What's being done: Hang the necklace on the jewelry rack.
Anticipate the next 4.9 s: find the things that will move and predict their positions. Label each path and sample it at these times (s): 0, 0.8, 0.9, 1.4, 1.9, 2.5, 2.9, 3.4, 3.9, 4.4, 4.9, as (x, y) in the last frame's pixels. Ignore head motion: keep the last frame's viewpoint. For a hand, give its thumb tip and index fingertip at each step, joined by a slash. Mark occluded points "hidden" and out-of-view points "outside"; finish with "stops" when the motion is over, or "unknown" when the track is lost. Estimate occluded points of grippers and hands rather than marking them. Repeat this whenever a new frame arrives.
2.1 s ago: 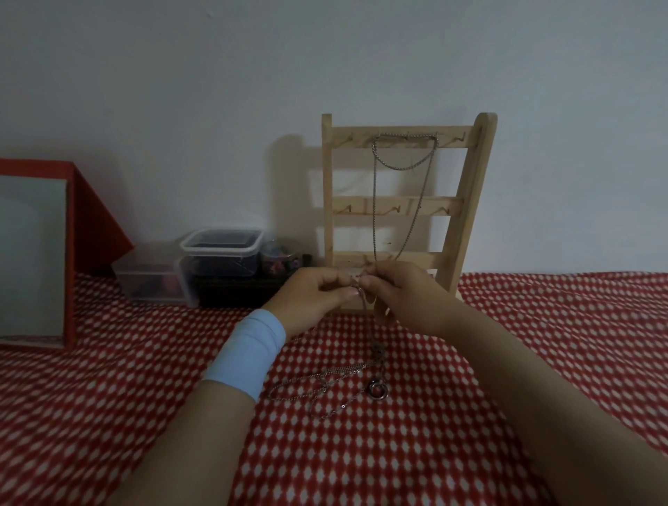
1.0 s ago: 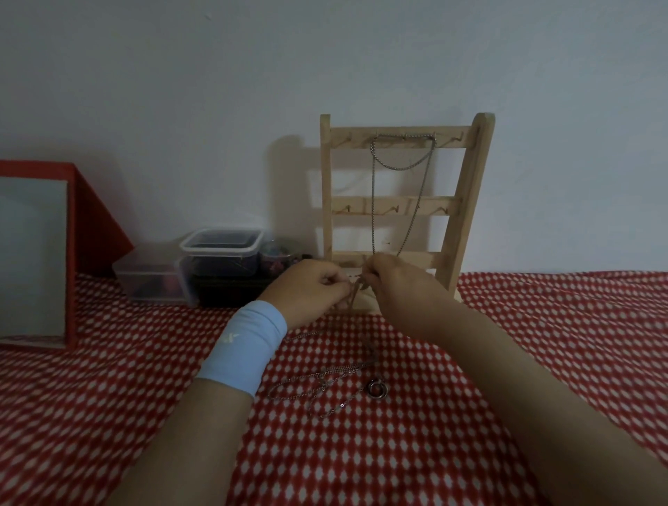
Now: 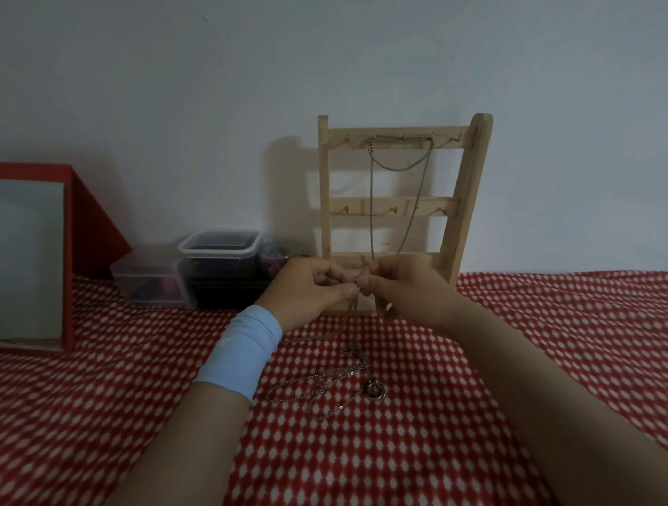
short metal chain necklace: (354, 300) (355, 300) (352, 299) (354, 314) (359, 300) (363, 304) (354, 295) (353, 253) (334, 239) (336, 278) (332, 254)
left hand: (356, 288)/(358, 285) (360, 283)/(362, 273) (357, 283)/(363, 276) (354, 295)/(357, 310) (353, 283)/(367, 302) (363, 295)/(361, 284) (332, 270)/(338, 283) (320, 255)/(320, 265) (297, 234)/(294, 278) (307, 263)/(306, 280) (299, 225)/(318, 237)
right hand: (358, 276)/(358, 289) (358, 276)/(358, 279) (359, 274)/(361, 287) (362, 294)/(362, 301) (362, 283)/(365, 310) (362, 268)/(367, 300) (372, 252)/(395, 280) (394, 266)/(409, 269) (388, 238)/(366, 269) (363, 301)/(360, 297) (355, 270)/(339, 288)

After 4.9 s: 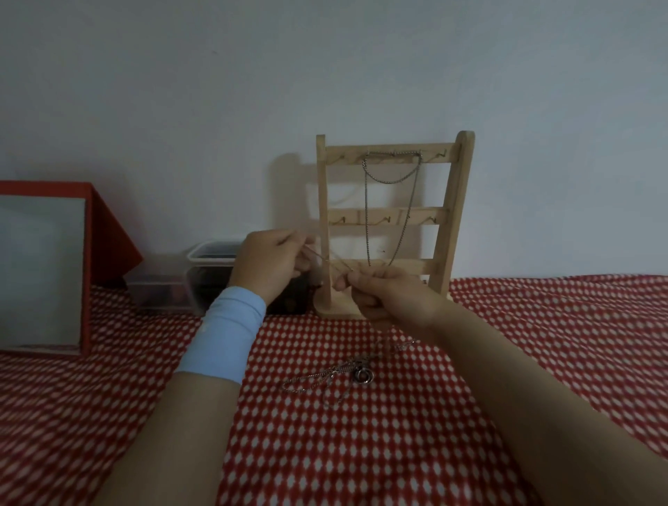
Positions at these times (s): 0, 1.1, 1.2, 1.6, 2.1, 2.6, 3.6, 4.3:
short metal chain necklace: (330, 261) (365, 220) (366, 212) (370, 216) (366, 223) stops
thin necklace with ring pendant: (360, 375) (360, 375) (360, 375) (360, 375) (360, 375) (360, 375) (368, 305) (349, 302)
long silver chain necklace: (316, 377) (316, 377) (316, 377) (316, 377) (316, 377) (316, 377) (341, 351) (279, 298)
left hand: (300, 234)/(317, 245) (335, 222)/(345, 241) (336, 210)/(343, 234) (339, 211)/(331, 248) (343, 257)/(351, 276) (372, 358)/(363, 350) (357, 297)/(362, 311) (269, 251)/(276, 272)
right hand: (351, 275)/(337, 292) (391, 213)/(392, 227) (400, 201)/(400, 215) (411, 211)/(413, 229) (386, 248)/(389, 272) (380, 355)/(372, 345) (368, 303)/(371, 307) (400, 300)/(413, 314)

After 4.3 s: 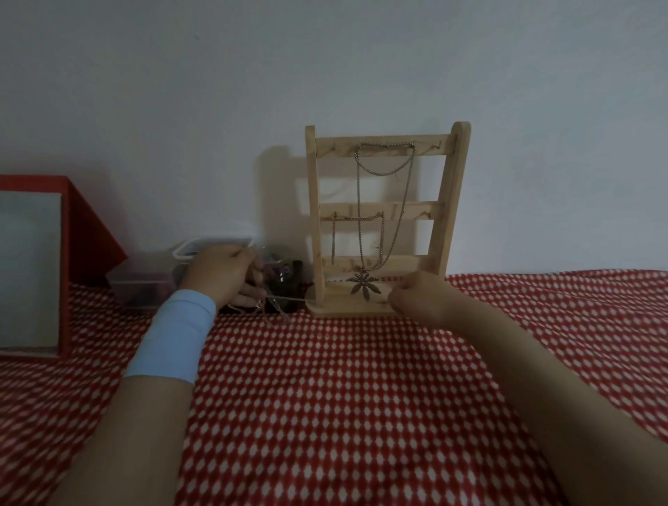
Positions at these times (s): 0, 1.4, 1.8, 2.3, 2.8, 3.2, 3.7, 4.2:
thin necklace with ring pendant: (339, 302) (329, 337) (334, 298) (352, 301) (363, 298) (361, 300) (438, 297) (402, 267)
long silver chain necklace: (266, 297) (293, 345) stops
left hand: (257, 248)/(265, 270) (316, 309)/(317, 320) (287, 281)/(295, 294) (327, 302)/(337, 297) (343, 281)/(350, 292) (333, 265)/(346, 278) (330, 206)/(335, 243) (374, 127)/(371, 117)
right hand: (394, 298)/(407, 312) (335, 346)/(338, 343) (353, 297)/(355, 313) (354, 292)/(357, 309) (359, 285)/(355, 295) (360, 272)/(362, 296) (406, 198)/(430, 217) (405, 191)/(402, 196)

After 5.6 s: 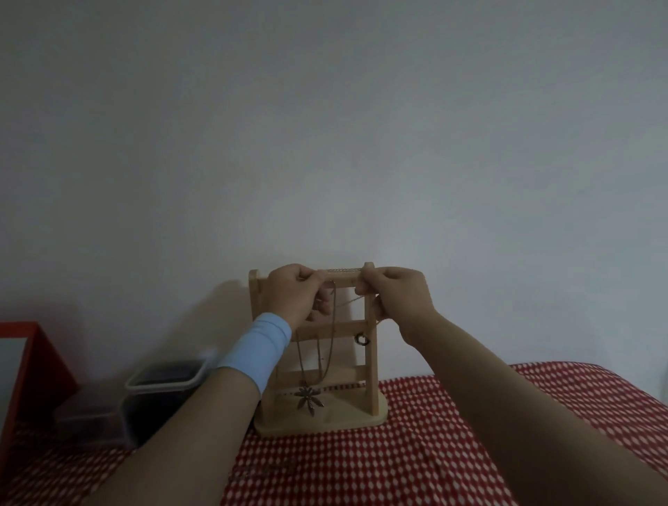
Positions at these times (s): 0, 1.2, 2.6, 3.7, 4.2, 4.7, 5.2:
thin necklace with ring pendant: (355, 303) (359, 324) (333, 345) stops
long silver chain necklace: (265, 469) (265, 469) (265, 469) (229, 449) (252, 392) (280, 284) (284, 286)
left hand: (322, 272)/(324, 284) (347, 325)/(346, 347) (259, 445)/(248, 460) (239, 425)/(238, 443) (249, 371)/(243, 392) (257, 282)/(255, 307) (262, 284)/(257, 316)
right hand: (367, 268)/(359, 285) (359, 329)/(360, 351) (257, 439)/(257, 442) (260, 437)/(248, 432) (271, 388)/(266, 402) (316, 273)/(319, 286) (324, 271)/(334, 289)

